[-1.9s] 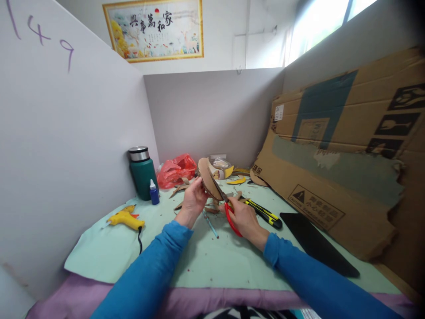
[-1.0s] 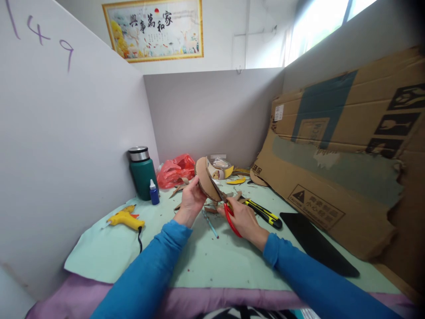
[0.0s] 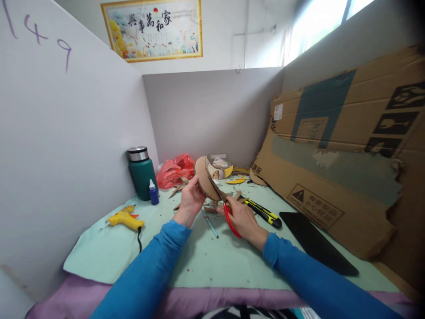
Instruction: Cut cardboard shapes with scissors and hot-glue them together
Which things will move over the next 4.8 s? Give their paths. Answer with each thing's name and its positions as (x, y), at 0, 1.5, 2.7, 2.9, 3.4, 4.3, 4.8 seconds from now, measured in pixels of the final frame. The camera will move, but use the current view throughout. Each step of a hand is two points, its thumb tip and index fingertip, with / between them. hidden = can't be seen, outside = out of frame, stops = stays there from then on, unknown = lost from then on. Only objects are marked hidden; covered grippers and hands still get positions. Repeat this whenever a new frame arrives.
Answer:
left hand: (198, 176)/(203, 171) (202, 177)/(205, 175) (204, 179)/(205, 175) (204, 179)/(205, 175) (203, 179)/(205, 174) (207, 181)/(207, 173) (207, 181)/(208, 174)
right hand: (221, 207)/(226, 208) (222, 205)/(227, 207) (220, 205)/(229, 203) (220, 206)/(228, 199) (221, 205)/(227, 197) (222, 205)/(224, 193) (222, 205)/(224, 193)

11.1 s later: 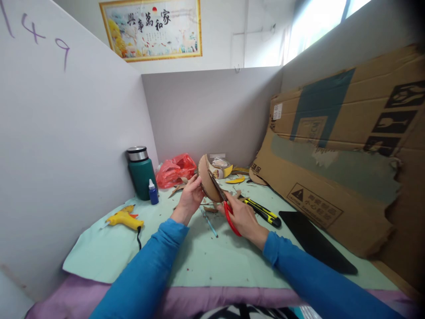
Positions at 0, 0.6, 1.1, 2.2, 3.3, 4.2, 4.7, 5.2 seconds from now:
left hand: (202, 177)/(203, 173) (205, 180)/(207, 173) (206, 180)/(208, 173) (208, 182)/(211, 173) (206, 180)/(208, 175) (206, 180)/(208, 175) (207, 181)/(210, 175) (209, 182)/(211, 174)

